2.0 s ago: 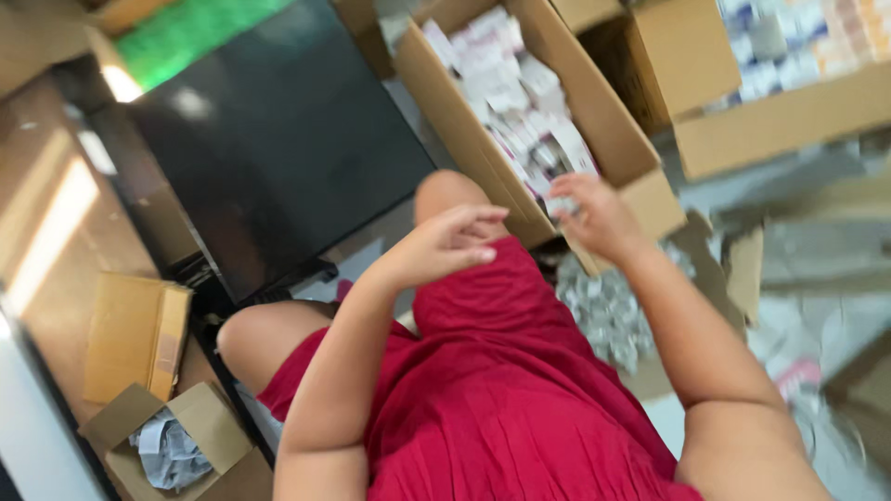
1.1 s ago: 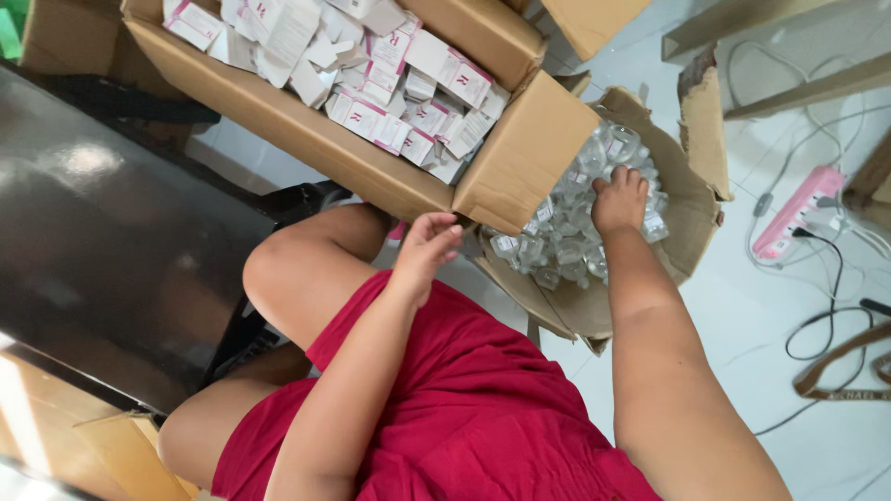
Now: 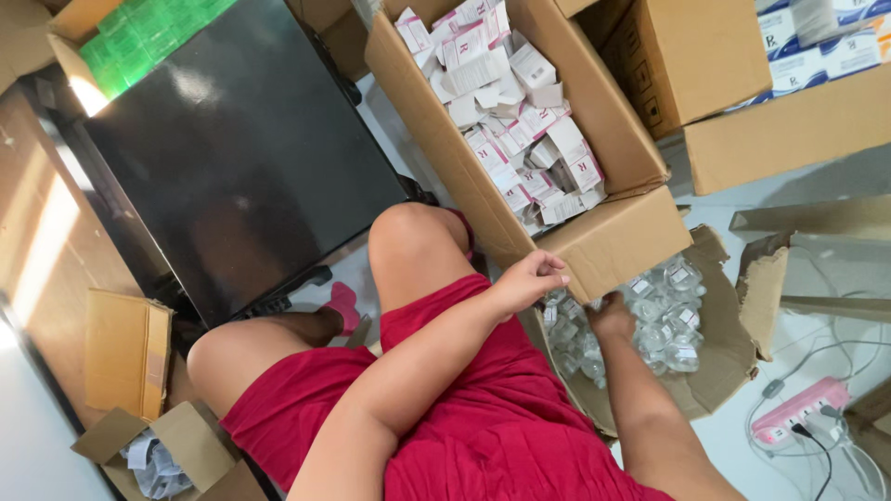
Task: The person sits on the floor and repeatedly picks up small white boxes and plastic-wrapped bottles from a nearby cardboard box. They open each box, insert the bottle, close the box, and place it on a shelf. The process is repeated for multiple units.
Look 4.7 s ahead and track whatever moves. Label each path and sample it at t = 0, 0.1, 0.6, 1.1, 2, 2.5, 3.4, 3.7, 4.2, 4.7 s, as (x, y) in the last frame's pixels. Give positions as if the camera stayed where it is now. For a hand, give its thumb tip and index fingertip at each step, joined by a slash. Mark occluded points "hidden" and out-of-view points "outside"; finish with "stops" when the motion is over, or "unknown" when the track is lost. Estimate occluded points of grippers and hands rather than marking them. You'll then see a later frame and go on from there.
clear plastic bottle: hidden (593, 318) (558, 301) (350, 214) (361, 189) (335, 194) stops
white and pink medicine carton: (473, 58) (473, 58) (473, 58) (473, 58) (517, 40) (427, 71) (317, 252) (315, 280) (310, 260) (313, 250)
folded paper leaflet: hidden hidden hidden hidden hidden hidden hidden hidden (324, 256) (278, 216)
left hand: (566, 278)/(562, 265) (572, 281)/(565, 263) (567, 320)/(569, 272) (366, 202)/(341, 189) (402, 205)/(350, 196) (398, 206)/(334, 197) (331, 245)/(322, 231) (359, 253)/(347, 239) (342, 254)/(342, 238) (311, 223)/(255, 219)
right hand: (581, 306)/(608, 296) (574, 323)/(594, 312) (568, 306)/(571, 271) (539, 304)/(535, 283) (532, 85)/(544, 72) (499, 112)/(498, 101) (399, 200)/(393, 190) (392, 208)/(387, 205) (397, 191)/(391, 191) (376, 188)/(375, 176)

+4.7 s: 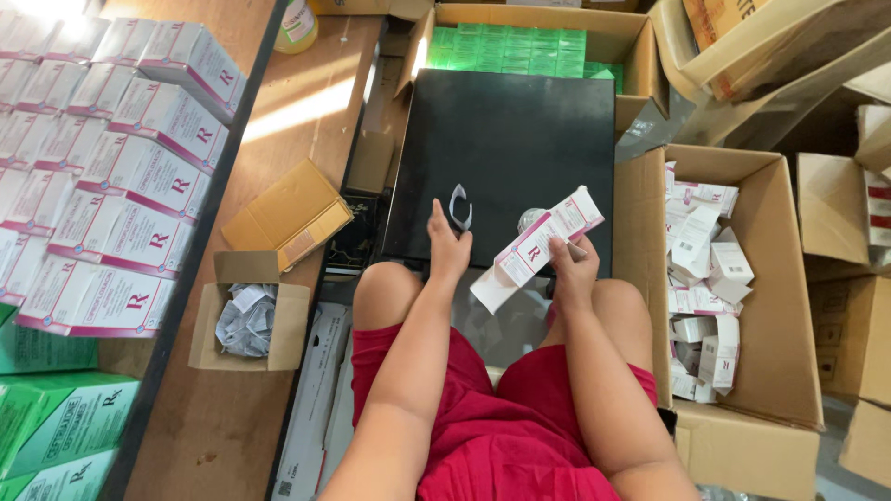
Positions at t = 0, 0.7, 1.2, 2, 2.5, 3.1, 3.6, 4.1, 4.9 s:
white and pink medicine carton: (536, 248) (476, 252) (494, 248) (477, 234) (478, 234) (477, 252) (413, 206) (439, 193) (468, 190)
folded paper leaflet: (459, 209) (460, 190) (460, 190) (460, 190) (460, 190) (460, 190) (453, 194) (493, 262) (596, 205)
left hand: (467, 230)/(434, 199) (474, 252)/(454, 223) (488, 280)/(464, 227) (493, 274)/(448, 225) (488, 268)/(447, 221) (482, 294)/(450, 233) (451, 232)/(392, 212) (461, 225)/(422, 200) (490, 223)/(425, 197)
right hand: (555, 240)/(555, 232) (495, 289)/(502, 254) (513, 271)/(522, 239) (510, 270)/(520, 247) (509, 268)/(531, 245) (490, 300)/(501, 254) (464, 237)/(457, 199) (513, 274)/(505, 266) (591, 217)/(599, 216)

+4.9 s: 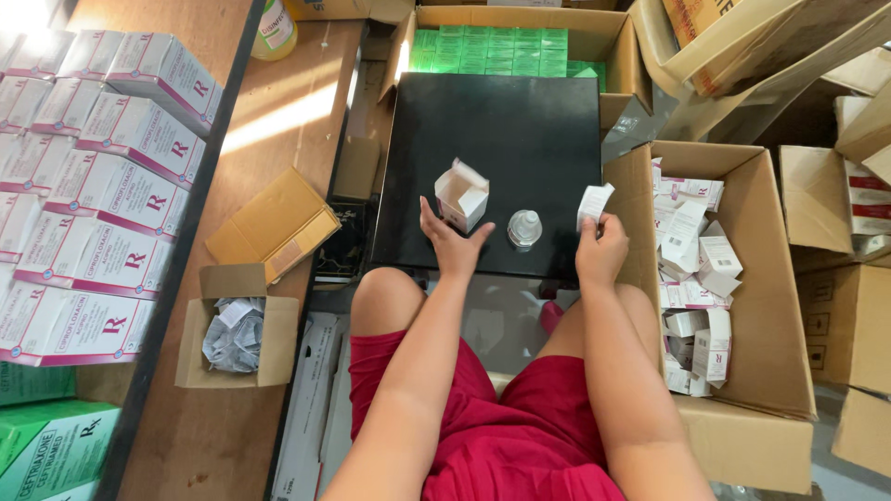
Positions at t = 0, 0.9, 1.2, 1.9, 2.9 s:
clear plastic bottle: (523, 228) (533, 248) (523, 240) (513, 227) (536, 224)
folded paper leaflet: (593, 206) (525, 224) (509, 220) (499, 235) (524, 230)
left hand: (486, 227)/(420, 203) (531, 268)/(519, 229) (523, 260)/(509, 224) (523, 245)/(486, 215) (480, 214)/(439, 187)
right hand: (588, 218)/(596, 217) (555, 222)/(550, 224) (546, 225)/(533, 229) (525, 240)/(525, 225) (533, 234)/(535, 221)

